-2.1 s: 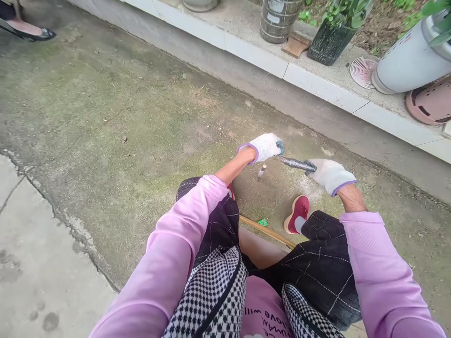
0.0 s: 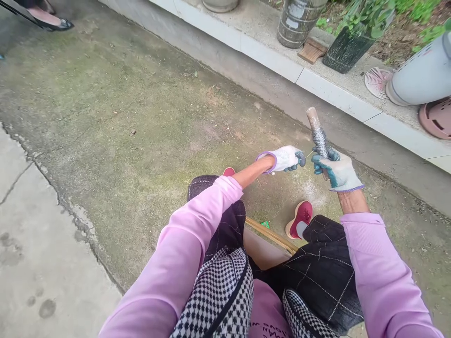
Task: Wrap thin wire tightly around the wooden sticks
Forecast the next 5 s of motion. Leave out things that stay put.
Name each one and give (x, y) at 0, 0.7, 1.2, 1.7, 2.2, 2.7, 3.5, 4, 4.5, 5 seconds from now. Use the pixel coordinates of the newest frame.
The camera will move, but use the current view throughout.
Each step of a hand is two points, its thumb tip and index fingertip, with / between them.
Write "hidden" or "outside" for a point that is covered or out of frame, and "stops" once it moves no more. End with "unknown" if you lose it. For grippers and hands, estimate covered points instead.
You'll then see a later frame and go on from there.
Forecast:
thick wooden stick wrapped in wire: (319, 141) (304, 155) (299, 186) (317, 148) (299, 176) (326, 158) (324, 144) (336, 140) (328, 135) (332, 142)
left hand: (295, 167)/(302, 167) (298, 169)/(297, 170) (293, 168)/(294, 169) (297, 172)/(303, 175) (285, 167)/(285, 170) (304, 166)/(310, 168) (301, 172)/(305, 174) (299, 168)/(305, 169) (299, 166)/(311, 167) (305, 166)/(310, 165)
right hand: (309, 160)/(315, 153) (310, 167)/(308, 163) (313, 197)/(312, 195) (312, 169)/(313, 164) (308, 186)/(306, 184) (321, 179)/(320, 172) (317, 161)/(321, 154) (325, 159)/(327, 149) (315, 153)/(322, 147) (319, 157)/(323, 151)

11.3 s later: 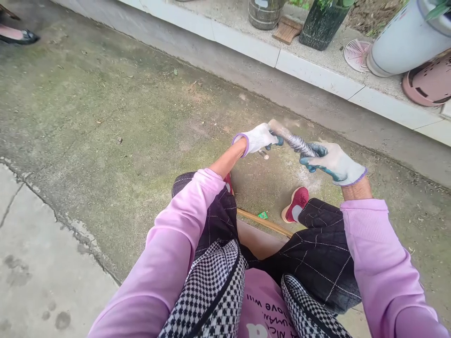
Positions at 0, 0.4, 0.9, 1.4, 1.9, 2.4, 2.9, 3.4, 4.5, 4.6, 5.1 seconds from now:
thick wooden stick wrapped in wire: (297, 144) (295, 121) (291, 128) (287, 140) (288, 144) (290, 126) (288, 117) (283, 155) hidden hidden (285, 130)
thin wooden stick with wire: (263, 154) (261, 174) (263, 166) (265, 159) (255, 167) (262, 160) (265, 166) (292, 186) (278, 174) (279, 178) (277, 171)
left hand: (279, 145)/(282, 144) (284, 153)/(287, 155) (285, 147)/(289, 148) (282, 144)/(285, 137) (276, 151)/(273, 150) (289, 138)/(284, 137) (283, 132)/(279, 129) (270, 161)/(273, 158) unknown
right hand: (298, 164)/(300, 158) (290, 142)/(295, 136) (294, 144)/(294, 137) (293, 148)/(290, 142) (282, 150)/(290, 127) (307, 125)/(312, 123) (284, 139)/(287, 141) (306, 135)/(307, 136) (300, 155)/(299, 157) (299, 155)/(301, 157) (290, 143)/(293, 149)

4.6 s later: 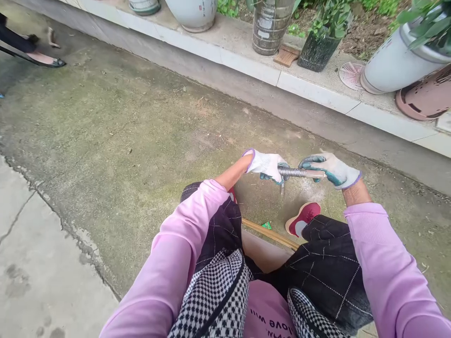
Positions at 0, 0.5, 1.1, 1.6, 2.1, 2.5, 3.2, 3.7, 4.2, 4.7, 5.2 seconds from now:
thick wooden stick wrapped in wire: hidden (288, 142) (296, 164) (280, 148) (283, 131) (285, 139) (292, 144) (295, 141) (299, 134) (303, 137) (308, 140)
thin wooden stick with wire: (283, 188) (280, 181) (280, 200) (279, 179) (282, 181) (284, 178) (285, 174) (284, 174) (277, 171) (281, 171) (282, 169)
right hand: (302, 166)/(303, 168) (293, 155)/(296, 160) (304, 155)/(308, 157) (288, 166)/(282, 168) (289, 158)/(287, 151) (284, 154)/(286, 153) (294, 154)/(294, 146) (295, 154)/(295, 145) (290, 149)/(295, 150) (302, 149)/(302, 145) (313, 144)/(303, 153)

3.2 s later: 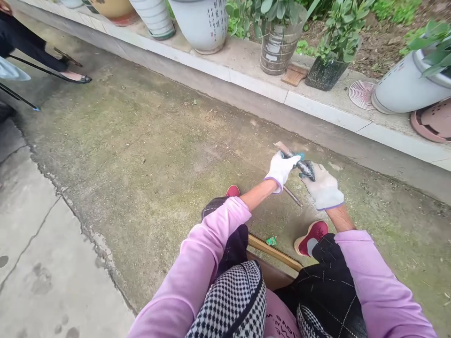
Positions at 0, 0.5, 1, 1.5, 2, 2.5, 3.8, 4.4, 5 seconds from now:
thick wooden stick wrapped in wire: (300, 164) (303, 163) (307, 157) (311, 159) (316, 167) (305, 177) (315, 166) (300, 187) (312, 165)
thin wooden stick with wire: (292, 195) (291, 196) (284, 194) (288, 193) (289, 192) (285, 188) (276, 191) (277, 187) (272, 188)
left hand: (304, 155)/(296, 155) (310, 157)/(303, 153) (302, 160)/(303, 154) (308, 161)/(307, 157) (298, 163)/(298, 163) (292, 171)/(292, 171) (300, 174)/(304, 174) (293, 173)/(296, 173) (301, 171)/(302, 171)
right hand: (302, 175)/(302, 166) (302, 175)/(303, 165) (298, 172)/(303, 171) (310, 172)/(310, 167) (321, 174)/(311, 178) (307, 186)/(310, 187) (312, 175)/(317, 177) (307, 199)/(306, 197) (310, 175)/(313, 174)

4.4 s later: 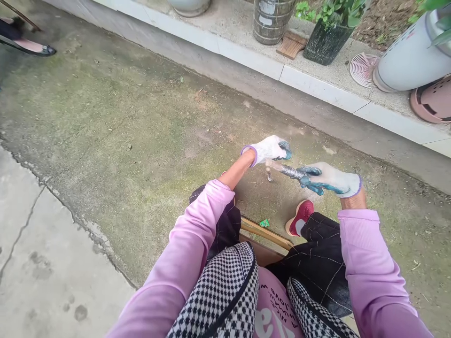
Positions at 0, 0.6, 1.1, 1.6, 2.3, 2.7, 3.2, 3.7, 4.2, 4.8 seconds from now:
thick wooden stick wrapped in wire: (291, 172) (304, 149) (316, 145) (288, 172) (311, 147) (289, 174) (299, 159) (301, 156) (308, 151) (318, 143)
thin wooden stick with wire: (268, 173) (263, 173) (263, 170) (262, 167) (264, 170) hidden hidden hidden (257, 167) hidden
left hand: (285, 158)/(288, 158) (293, 156)/(294, 156) (293, 160)/(299, 161) (282, 153)/(283, 157) (290, 160)/(295, 161) (282, 158)/(284, 161) (293, 160)/(293, 163) (300, 163)/(300, 165) (305, 164)/(304, 166) (299, 160)/(302, 163)
right hand: (298, 183)/(297, 182) (302, 159)/(305, 159) (316, 154)/(306, 156) (292, 180)/(294, 179) (307, 158)/(306, 158) (293, 185)/(293, 183) (298, 165)/(300, 168) (301, 162)/(301, 163) unknown

